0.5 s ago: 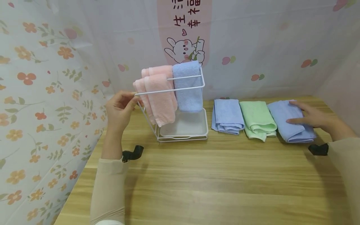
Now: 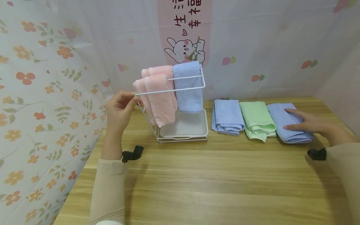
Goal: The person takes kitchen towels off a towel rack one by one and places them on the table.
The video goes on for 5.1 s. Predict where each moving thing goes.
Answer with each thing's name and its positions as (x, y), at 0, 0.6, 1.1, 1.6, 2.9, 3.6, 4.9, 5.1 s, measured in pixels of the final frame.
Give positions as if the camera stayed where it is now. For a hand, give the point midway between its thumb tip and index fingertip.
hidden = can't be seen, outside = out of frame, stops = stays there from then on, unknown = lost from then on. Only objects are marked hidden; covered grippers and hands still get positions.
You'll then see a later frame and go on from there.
pink folded towel: (158, 100) (158, 100) (158, 100) (158, 100) (158, 100) (158, 100) (159, 95) (158, 91)
right hand: (289, 117) (299, 118) (281, 107) (255, 88) (173, 75) (162, 81) (160, 76) (161, 70)

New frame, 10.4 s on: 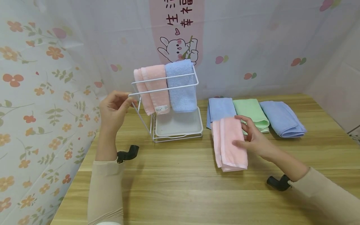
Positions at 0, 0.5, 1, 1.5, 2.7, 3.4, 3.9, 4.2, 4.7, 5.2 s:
pink folded towel: (230, 144) (229, 147) (230, 151) stops
right hand: (235, 130) (234, 134) (234, 137) (238, 136) (235, 131) (213, 83) (201, 62) (194, 59) (183, 62) (183, 63)

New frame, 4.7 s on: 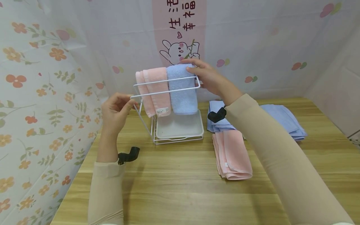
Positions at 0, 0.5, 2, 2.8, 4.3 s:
blue folded towel: (183, 89) (184, 87) (189, 62) (203, 47) (248, 68)
right hand: (185, 65) (185, 65) (202, 49) (220, 42) (265, 58)

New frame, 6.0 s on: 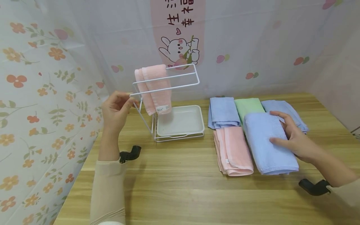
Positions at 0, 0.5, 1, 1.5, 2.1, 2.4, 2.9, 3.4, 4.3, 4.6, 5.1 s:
blue folded towel: (270, 143) (269, 153) (269, 154) (267, 154) (266, 158) stops
right hand: (273, 126) (268, 136) (266, 139) (262, 141) (268, 135) (270, 126) (246, 105) (220, 76) (178, 59) (166, 64) (158, 69)

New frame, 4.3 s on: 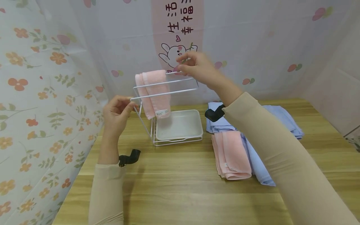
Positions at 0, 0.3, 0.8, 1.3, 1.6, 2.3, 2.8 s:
pink towel with white label: (154, 94) (154, 94) (154, 95) (154, 95) (156, 91) (158, 82) (165, 71)
right hand: (178, 64) (166, 69) (158, 74) (160, 77) (161, 72) (165, 58) (174, 47)

